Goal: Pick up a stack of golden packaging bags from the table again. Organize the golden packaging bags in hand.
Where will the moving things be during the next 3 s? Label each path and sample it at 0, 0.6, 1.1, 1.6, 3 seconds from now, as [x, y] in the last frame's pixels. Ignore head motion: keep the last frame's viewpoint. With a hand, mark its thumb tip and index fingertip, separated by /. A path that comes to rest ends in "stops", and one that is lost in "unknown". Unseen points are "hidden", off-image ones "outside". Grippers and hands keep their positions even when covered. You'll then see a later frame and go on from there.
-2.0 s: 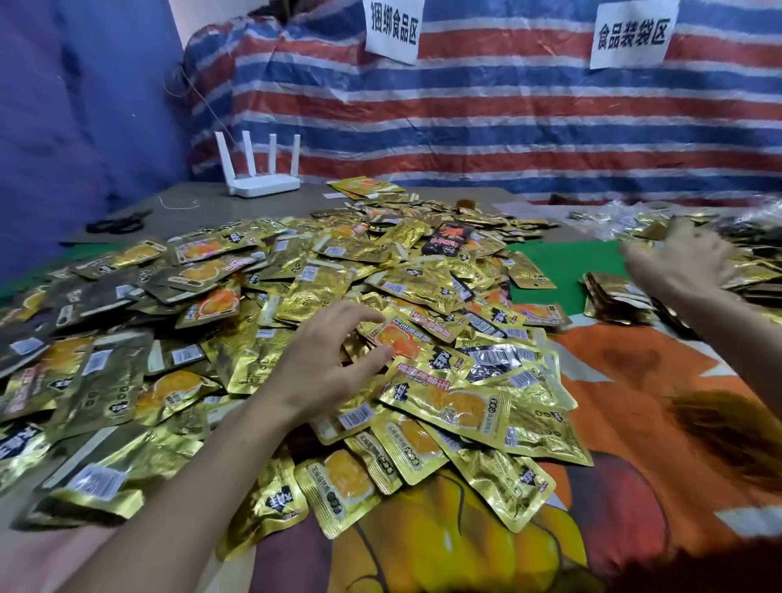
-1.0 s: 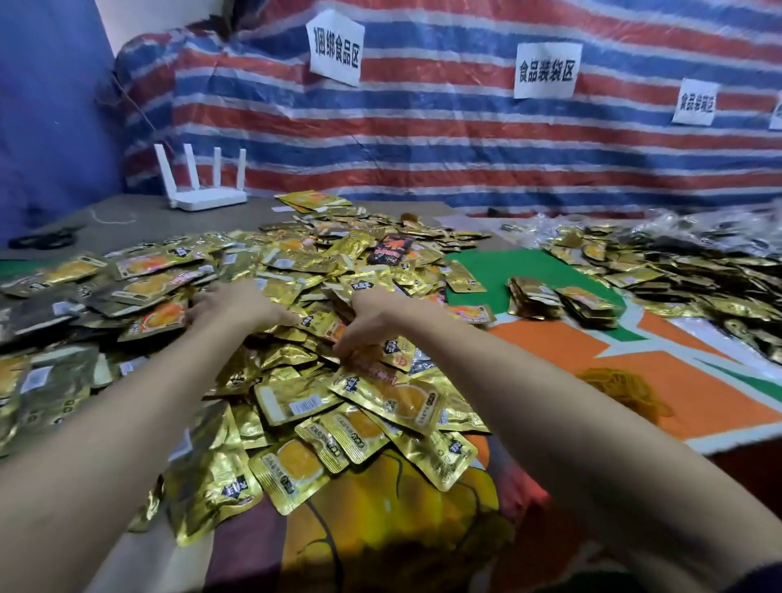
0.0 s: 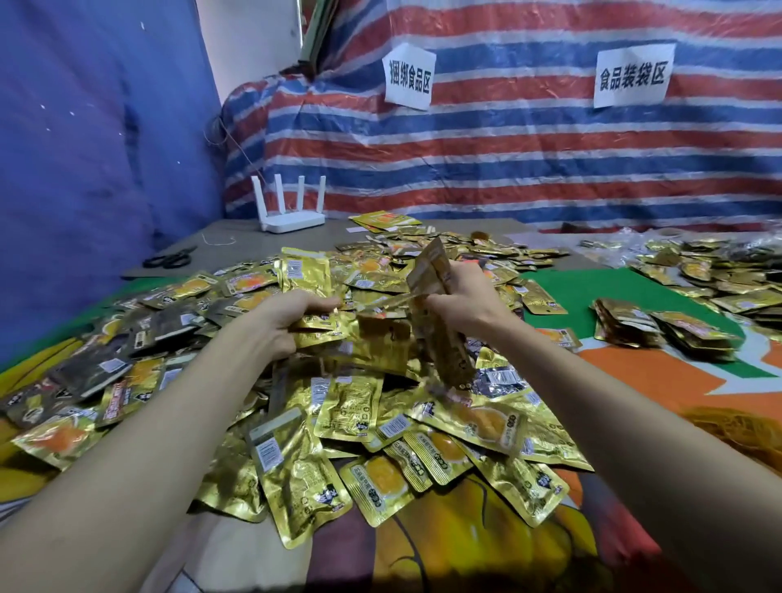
stack of golden packaging bags: [373, 320] [346, 277] [390, 305] [346, 299] [369, 307]
left hand: [346, 311]/[346, 313] [322, 258]/[318, 258] [417, 335]/[388, 335] [371, 311]/[317, 312] [379, 355]/[360, 300]
right hand: [432, 297]/[430, 299] [406, 288]/[410, 283] [407, 277]/[400, 288] [404, 294]/[414, 305] [388, 264]/[374, 287]

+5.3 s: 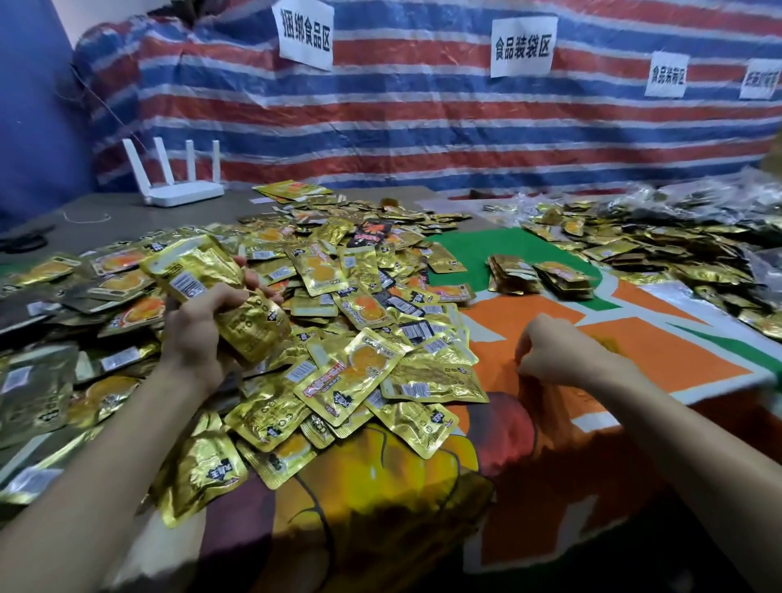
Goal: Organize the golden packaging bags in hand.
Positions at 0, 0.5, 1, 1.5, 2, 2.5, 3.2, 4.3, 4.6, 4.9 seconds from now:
stack of golden packaging bags: [220, 297] [232, 310] [212, 319] [208, 330] [212, 333] [179, 329] [205, 344] [164, 274] [184, 279] [200, 283]
thin yellow rubber band: hidden [309, 300] [264, 278] [273, 304] [271, 301] [274, 297] [271, 301] hidden hidden hidden
left hand: [251, 292]/[251, 273] [253, 302]/[275, 279] [253, 320]/[273, 312] [247, 332]/[283, 309] [250, 338]/[270, 333] [239, 326]/[279, 302] [261, 335]/[304, 318] [217, 264]/[215, 246] [235, 272]/[242, 260] [240, 276]/[263, 265]
right hand: [529, 363]/[528, 363] [318, 304]/[316, 303] [273, 272]/[270, 272] [273, 311]/[272, 315] [285, 300]/[275, 294] [294, 309]/[273, 298] [302, 291]/[267, 287] [218, 333]/[234, 281] [218, 321]/[273, 253] [235, 312]/[248, 252]

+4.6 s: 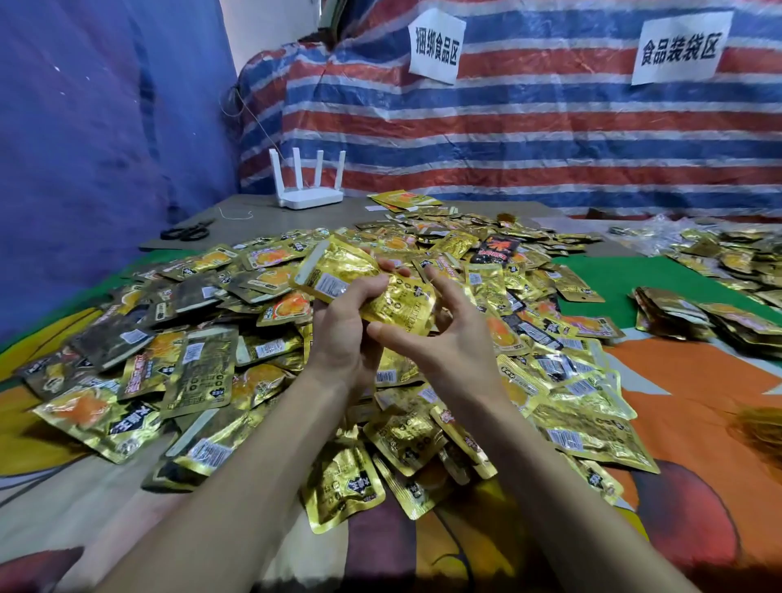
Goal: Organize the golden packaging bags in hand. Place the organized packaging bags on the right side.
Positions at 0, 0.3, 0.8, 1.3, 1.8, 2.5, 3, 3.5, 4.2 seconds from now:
stack of golden packaging bags: [364, 287] [380, 294] [403, 303] [436, 291] [441, 285] [534, 299] [706, 334] [692, 337] [703, 338]
thin yellow rubber band: hidden hidden [406, 305] [433, 302] [436, 293] hidden hidden hidden hidden
left hand: [388, 281]/[398, 271] [397, 287]/[414, 277] [432, 286]/[424, 319] [432, 323]/[424, 321] [431, 310]/[424, 319] [433, 315]/[424, 316] [438, 332]/[434, 331] [437, 329]/[433, 331] [476, 359]/[442, 322]
right hand: [373, 330]/[423, 265] [392, 324]/[402, 262] [427, 329]/[416, 302] [434, 342]/[446, 284] [440, 339]/[441, 278] [551, 317]/[535, 309] [723, 338]/[735, 331] [720, 338]/[724, 319] [499, 333]/[527, 304]

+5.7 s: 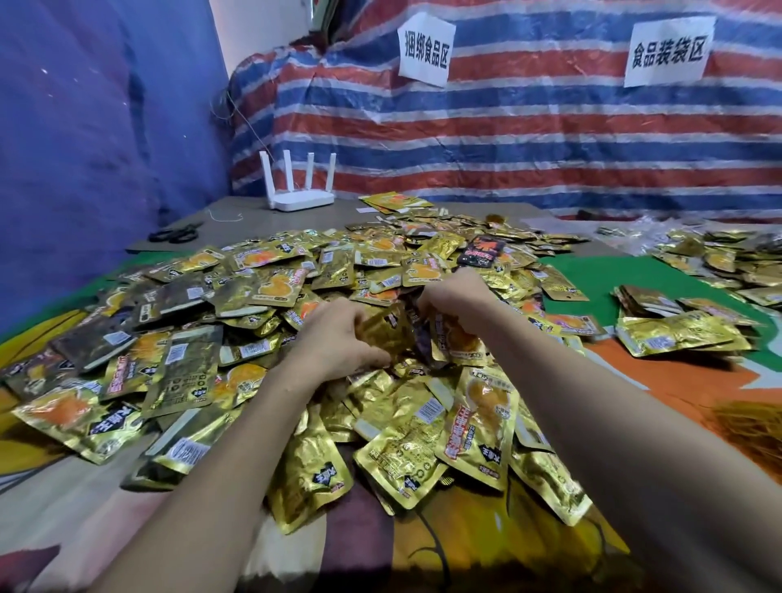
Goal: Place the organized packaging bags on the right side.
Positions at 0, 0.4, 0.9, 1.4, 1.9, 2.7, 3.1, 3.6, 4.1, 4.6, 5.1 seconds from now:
stack of golden packaging bags: [434, 333] [427, 304] [452, 294] [458, 292] [466, 276] [416, 276] [408, 274] [402, 297] [386, 274] [398, 301] [409, 280]
left hand: [394, 355]/[369, 339] [382, 314]/[355, 300] [380, 311]/[363, 299] [406, 316]/[364, 290] [371, 286]/[368, 284] [417, 315]/[423, 290] [428, 312]/[411, 280] [418, 329]/[407, 277] [428, 302]/[393, 249] [423, 349]/[415, 290] [436, 327]/[427, 276]
right hand: [418, 303]/[436, 302] [438, 292]/[462, 285] [443, 280]/[472, 258] [446, 288]/[489, 269] [460, 259]/[502, 258] [413, 273]/[425, 261] [417, 281]/[416, 255] [426, 244]/[392, 250] [377, 259]/[381, 227] [378, 275]/[379, 265] [364, 283]/[384, 262]

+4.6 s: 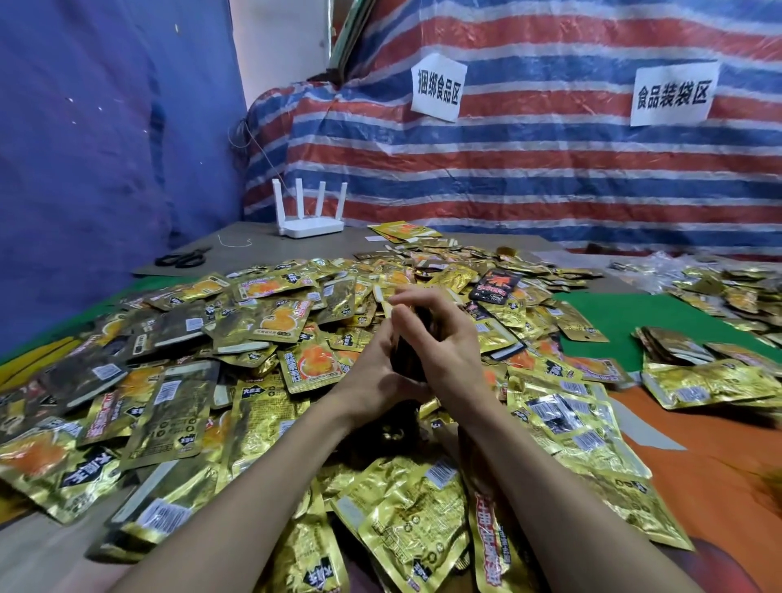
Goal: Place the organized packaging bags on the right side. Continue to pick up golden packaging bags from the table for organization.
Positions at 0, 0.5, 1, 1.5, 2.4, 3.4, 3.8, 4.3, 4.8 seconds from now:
stack of golden packaging bags: [408, 342] [421, 322] [373, 322] [385, 334] [377, 345] [385, 350] [391, 352] [398, 354] [405, 356]
left hand: [434, 396]/[426, 330] [449, 374]/[441, 317] [388, 295]/[399, 290] [408, 312]/[423, 311] [403, 336]/[412, 315] [396, 335]/[412, 336] unknown
right hand: [389, 315]/[389, 305] [373, 325]/[395, 302] [381, 428]/[385, 271] [380, 403]/[389, 291] [555, 292]/[581, 258] [398, 413]/[413, 386] [653, 424]/[646, 421] [743, 480]/[728, 471] [721, 487]/[726, 477]

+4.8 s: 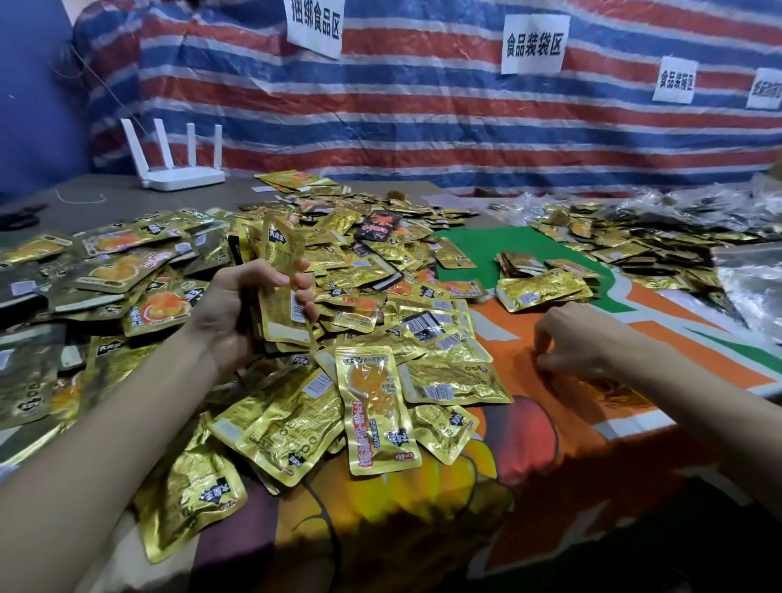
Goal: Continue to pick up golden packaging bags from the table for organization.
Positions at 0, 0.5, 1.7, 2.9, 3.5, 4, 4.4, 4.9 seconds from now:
stack of golden packaging bags: [275, 287] [278, 282] [276, 292] [247, 254] [306, 247] [309, 249] [300, 258] [285, 268]
thin yellow rubber band: hidden [452, 293] [332, 254] hidden [271, 251] [296, 256] [279, 246] [285, 267]
left hand: [289, 281]/[313, 264] [288, 279]/[319, 258] [288, 291]/[312, 283] [255, 223]/[297, 236] [286, 245]/[236, 236] [282, 264]/[282, 262] [252, 248]/[255, 241] [267, 256]/[253, 249]
right hand: [538, 359]/[542, 352] [460, 278]/[459, 290] [350, 233]/[335, 218] [233, 256]/[264, 236] [296, 261]/[304, 260] [298, 273]/[317, 251] [297, 287]/[298, 273] [300, 293]/[308, 267]

